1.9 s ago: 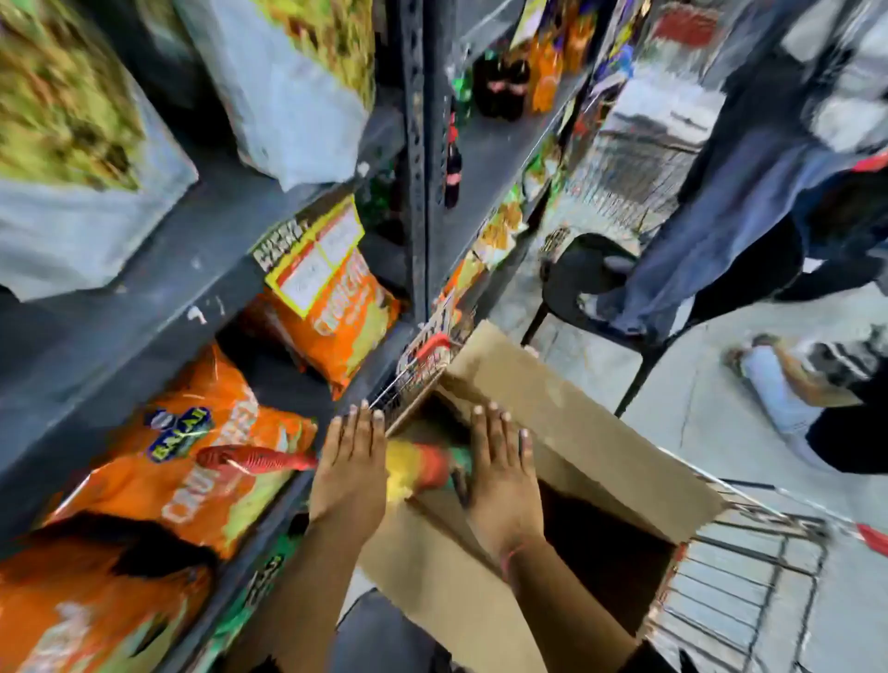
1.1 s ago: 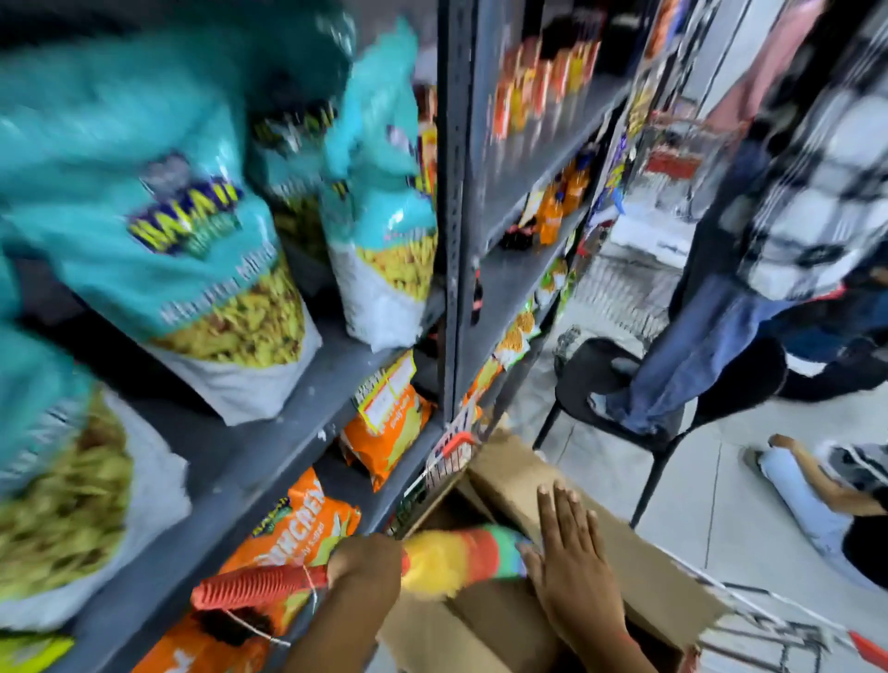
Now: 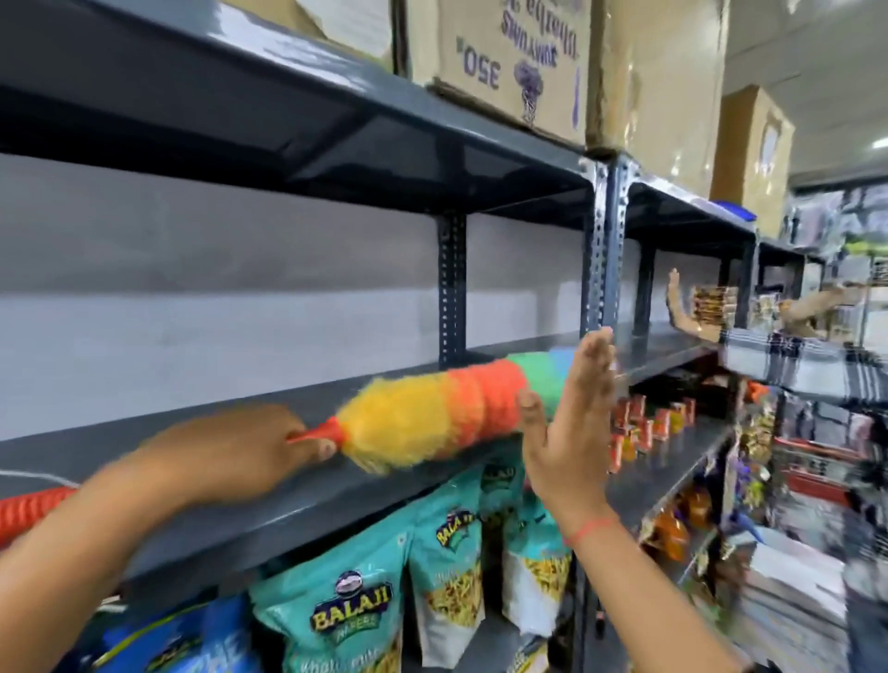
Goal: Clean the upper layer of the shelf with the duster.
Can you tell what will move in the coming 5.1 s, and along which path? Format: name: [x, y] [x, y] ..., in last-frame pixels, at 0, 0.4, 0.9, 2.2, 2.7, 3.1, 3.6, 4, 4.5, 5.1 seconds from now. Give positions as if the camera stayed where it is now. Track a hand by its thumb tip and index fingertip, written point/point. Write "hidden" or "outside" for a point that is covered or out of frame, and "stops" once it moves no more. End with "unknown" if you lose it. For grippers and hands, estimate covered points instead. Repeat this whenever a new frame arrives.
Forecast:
rainbow duster with red handle: [393, 422] [325, 441] [363, 418] [259, 411] [28, 461] outside outside outside outside hidden
left hand: [355, 438]/[288, 475] [274, 445]/[218, 495] [314, 418]/[261, 445] [202, 413]/[151, 457] outside outside outside outside unknown
right hand: [529, 379]/[591, 332] [378, 403]/[413, 352] [387, 404]/[416, 356] [393, 398]/[418, 357] [278, 407]/[343, 351] [27, 504]/[109, 389] [30, 503]/[111, 397] [25, 508]/[113, 400] outside outside

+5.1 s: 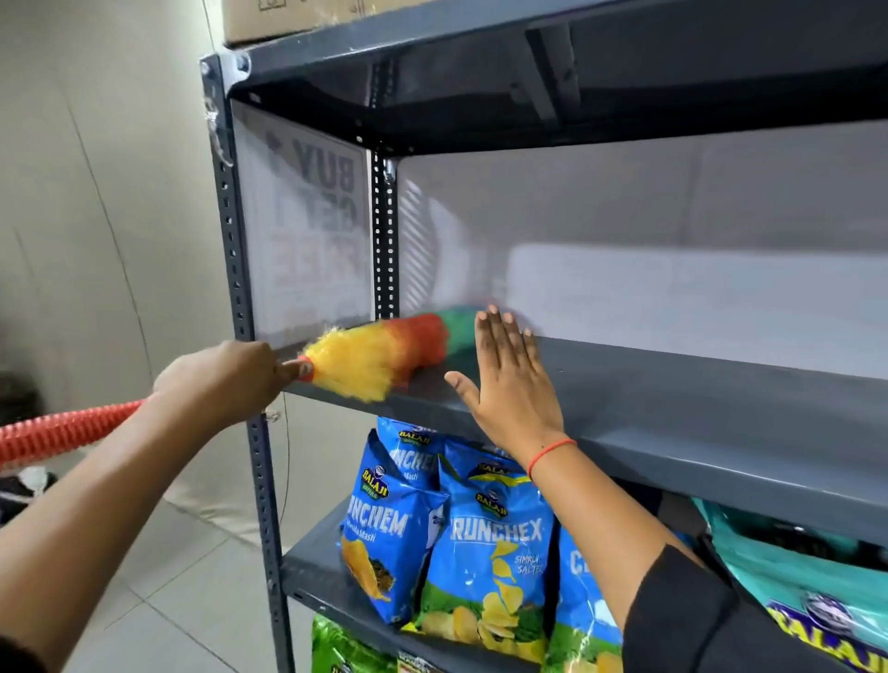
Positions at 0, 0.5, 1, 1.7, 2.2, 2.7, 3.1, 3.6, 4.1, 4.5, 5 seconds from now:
rainbow duster with red handle: [348, 362] [337, 372] [274, 366] [267, 369] [345, 370] [446, 356] [546, 364] [689, 390] [864, 409] outside outside
left hand: [314, 361]/[260, 394] [296, 367]/[236, 403] [218, 370]/[190, 390] [236, 377]/[177, 424] [289, 372]/[241, 410] [415, 347]/[387, 363] [511, 354]/[471, 377] [639, 366]/[584, 377] [804, 382]/[729, 387] [856, 394]/[777, 393] outside/[810, 460]
right hand: [451, 372]/[487, 308] [415, 375]/[448, 330] [364, 373]/[398, 315] [378, 368]/[403, 327] [439, 357]/[459, 316] [589, 378]/[608, 333] [669, 379]/[708, 331] [753, 403]/[798, 354] outside outside outside

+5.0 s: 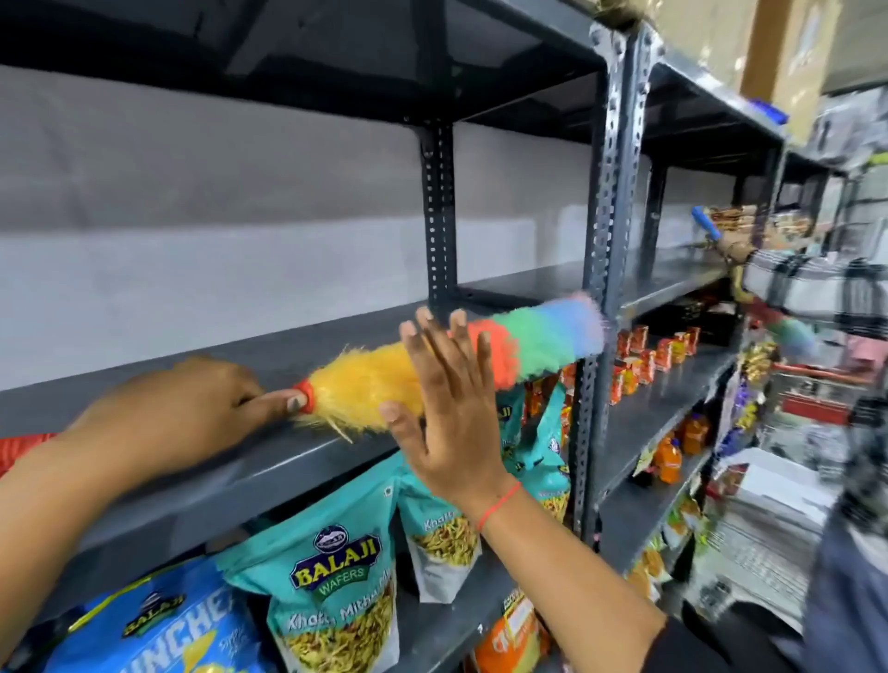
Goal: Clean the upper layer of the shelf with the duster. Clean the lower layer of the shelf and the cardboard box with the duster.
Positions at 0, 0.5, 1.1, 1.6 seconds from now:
rainbow duster with red handle: [359, 389] [473, 557] outside outside
left hand: [311, 402]/[240, 446] [421, 550]/[349, 541] outside outside
right hand: [385, 381]/[408, 312] [572, 506]/[613, 426] outside outside

